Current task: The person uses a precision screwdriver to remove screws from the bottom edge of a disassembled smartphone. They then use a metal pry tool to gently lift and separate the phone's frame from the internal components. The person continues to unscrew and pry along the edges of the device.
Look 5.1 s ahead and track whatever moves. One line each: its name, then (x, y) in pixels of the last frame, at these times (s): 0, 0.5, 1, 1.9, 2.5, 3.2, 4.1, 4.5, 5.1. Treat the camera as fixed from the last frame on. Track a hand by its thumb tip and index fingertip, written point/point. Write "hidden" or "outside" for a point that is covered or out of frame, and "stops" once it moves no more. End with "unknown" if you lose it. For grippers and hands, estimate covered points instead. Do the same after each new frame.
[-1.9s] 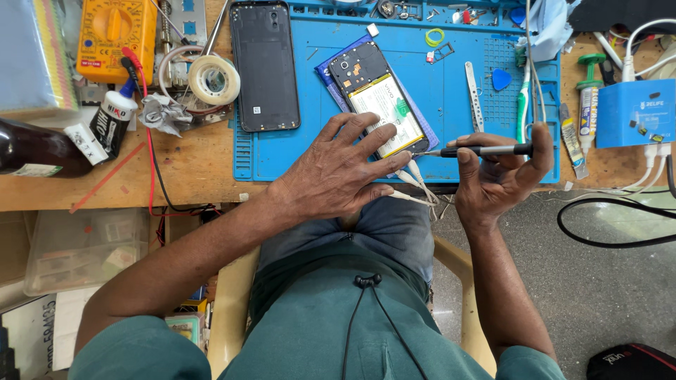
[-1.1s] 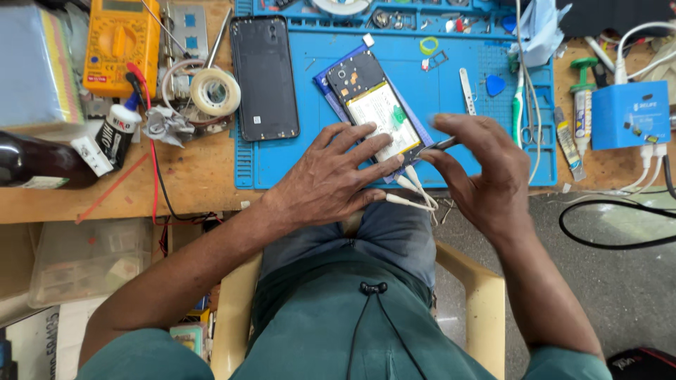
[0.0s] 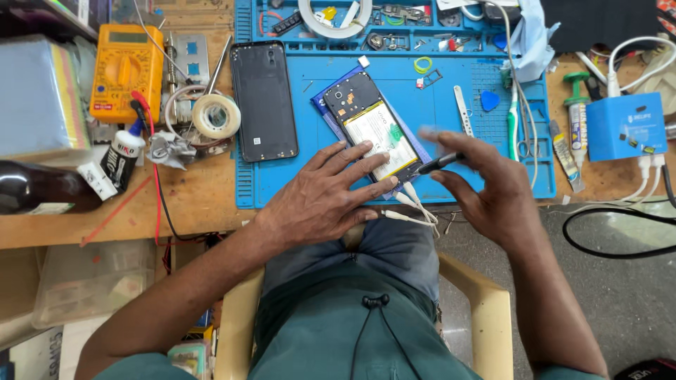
black and silver precision screwdriver: (437, 164) (440, 161) (510, 128) (485, 117) (474, 172) (449, 169) (448, 171) (445, 173) (441, 182)
left hand: (375, 220)/(395, 181) (375, 218)/(395, 181) (375, 217)/(396, 177) (377, 213)/(384, 172) (360, 195)/(373, 172) (361, 197)/(374, 175) (360, 205)/(380, 181) (360, 206)/(379, 180) (366, 209)/(382, 181)
right hand: (430, 179)/(440, 139) (421, 172)/(435, 135) (486, 128)/(553, 99) (472, 117)/(513, 84) (463, 171)/(526, 147) (444, 172)/(491, 141) (441, 175)/(490, 146) (437, 178)/(483, 149) (430, 187)/(473, 163)

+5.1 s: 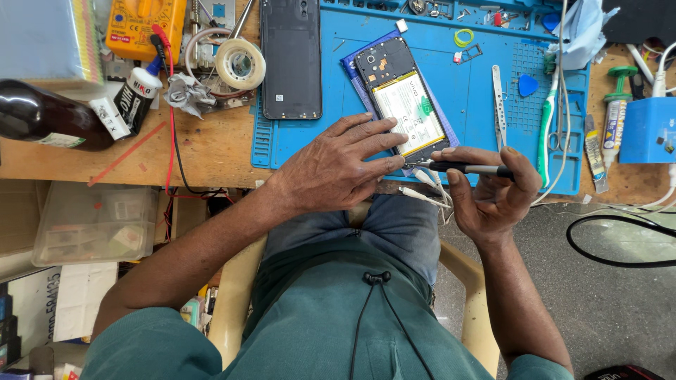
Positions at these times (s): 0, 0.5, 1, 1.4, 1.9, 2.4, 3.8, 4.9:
black and silver precision screwdriver: (465, 168) (435, 156) (440, 150) (445, 156) (420, 159) (414, 163) (524, 108) (494, 143)
left hand: (381, 187)/(401, 160) (380, 185)/(401, 156) (382, 184)/(405, 146) stops
right hand: (450, 172)/(504, 150) (418, 166)/(446, 130) (419, 163)/(439, 127) (419, 157)/(450, 119) (415, 177)/(421, 142) (419, 178)/(414, 150) (506, 106)/(559, 84) (482, 145)/(540, 117)

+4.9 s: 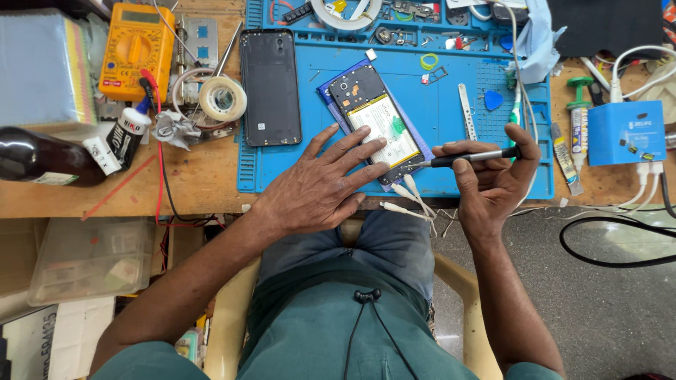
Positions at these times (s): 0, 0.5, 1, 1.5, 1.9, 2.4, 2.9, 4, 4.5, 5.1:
black and silver precision screwdriver: (469, 157) (465, 159) (463, 161) (430, 164) (433, 160) (423, 157) (433, 155) (431, 158) (507, 119) (498, 121)
left hand: (357, 201)/(386, 163) (358, 200)/(386, 163) (359, 203)/(390, 170) (367, 203)/(394, 172) (368, 204)/(395, 172) (367, 202)/(394, 171) (370, 200)/(395, 172) (369, 200)/(392, 170) (387, 199)/(415, 161) (395, 208)/(411, 166)
right hand: (459, 159)/(508, 131) (455, 160)/(502, 135) (455, 162)/(502, 137) (418, 173)/(433, 137) (420, 166)/(435, 130) (407, 170)/(410, 133) (416, 164)/(424, 125) (416, 165)/(423, 124) (493, 114)/(557, 86) (482, 117)/(537, 91)

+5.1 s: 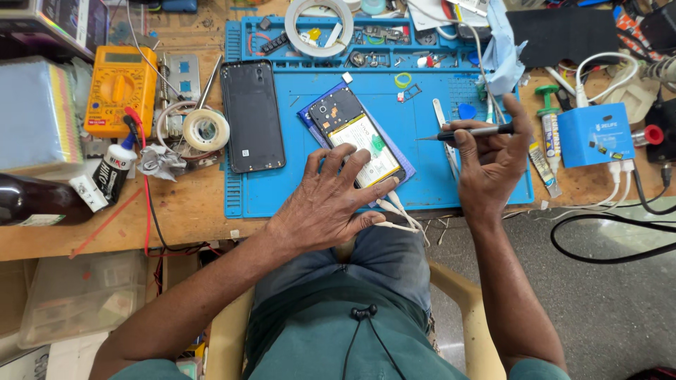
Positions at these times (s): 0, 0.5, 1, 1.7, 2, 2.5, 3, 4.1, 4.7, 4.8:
black and silver precision screwdriver: (473, 133) (462, 159) (460, 159) (462, 163) (462, 160) (461, 162) (460, 163) (461, 170) (427, 165) (426, 159)
left hand: (383, 222)/(394, 181) (383, 227)/(392, 182) (387, 216)/(401, 173) (388, 216)/(397, 171) (386, 216)/(394, 167) (389, 218)/(394, 170) (389, 219)/(394, 171) (390, 220)/(401, 175) (390, 211)/(401, 171) (390, 214)/(401, 173)
right hand: (458, 130)/(505, 103) (463, 156)/(506, 134) (459, 156)/(501, 133) (461, 158)/(505, 137) (457, 157)/(502, 135) (459, 159)/(502, 136) (458, 159)/(502, 137) (461, 163)/(507, 143) (425, 165)/(447, 129) (415, 162)/(443, 123)

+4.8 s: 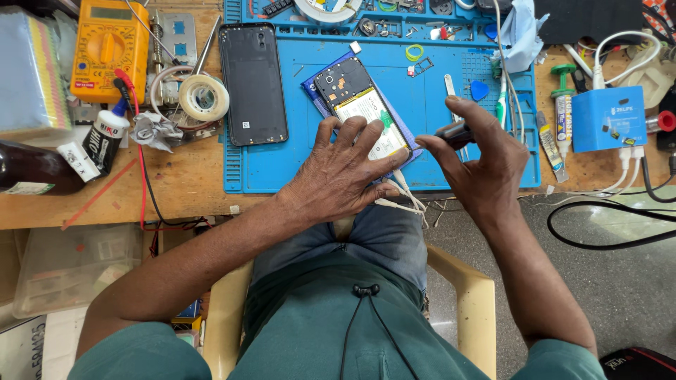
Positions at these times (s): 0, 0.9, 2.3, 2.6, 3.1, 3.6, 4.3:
black and silver precision screwdriver: (448, 133) (442, 139) (449, 131) (474, 108) (461, 101) stops
opened smartphone with exposed battery: (363, 113) (363, 113) (363, 113) (363, 113) (358, 112) (401, 84) (367, 162)
left hand: (394, 196)/(407, 153) (395, 196)/(408, 151) (392, 199)/(409, 152) (384, 185)/(408, 140) (302, 153)/(296, 110) (345, 117)/(332, 72) (355, 132)/(362, 108)
right hand: (423, 142)/(455, 101) (422, 153)/(422, 113) (428, 139)/(446, 95) (457, 111)/(532, 38) (361, 165)/(387, 119) (427, 111)/(430, 93) (393, 153)/(391, 147)

